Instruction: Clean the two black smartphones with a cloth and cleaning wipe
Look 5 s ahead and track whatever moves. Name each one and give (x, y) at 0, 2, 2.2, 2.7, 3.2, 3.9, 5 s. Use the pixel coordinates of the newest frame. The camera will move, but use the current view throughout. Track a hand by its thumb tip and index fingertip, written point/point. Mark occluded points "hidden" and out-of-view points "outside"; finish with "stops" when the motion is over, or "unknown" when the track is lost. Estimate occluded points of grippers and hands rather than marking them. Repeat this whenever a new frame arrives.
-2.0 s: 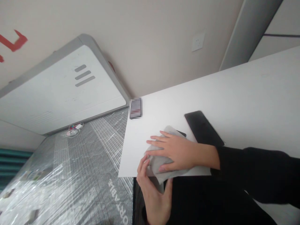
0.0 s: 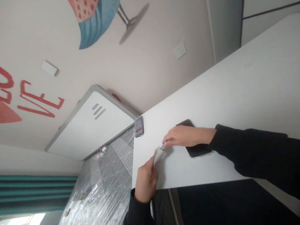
grey cleaning cloth: (158, 157) hidden (145, 122) (156, 132) (154, 117) (146, 134) hidden
black smartphone with white back: (162, 148) (177, 152) (168, 147) (168, 139) (160, 135) (174, 126) (180, 124)
right hand: (164, 145)/(164, 147) (161, 141)/(149, 124) (164, 148)/(150, 126) (164, 135)/(152, 117) (160, 147)/(148, 127) (166, 109)/(164, 123) (174, 113)/(167, 99)

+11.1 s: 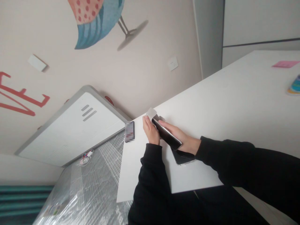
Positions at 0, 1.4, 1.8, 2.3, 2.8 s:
grey cleaning cloth: (152, 115) (155, 136) (168, 141) (161, 115) (174, 118)
black smartphone with white back: (167, 133) (158, 129) (163, 124) (166, 121) hidden
left hand: (144, 116)/(151, 119) (146, 120)/(152, 107) (159, 120)/(163, 108) (164, 119)/(149, 102) (174, 121)/(164, 101)
right hand: (156, 122)/(151, 123) (165, 121)/(170, 113) (165, 118)/(163, 112) (158, 117)/(150, 118) unknown

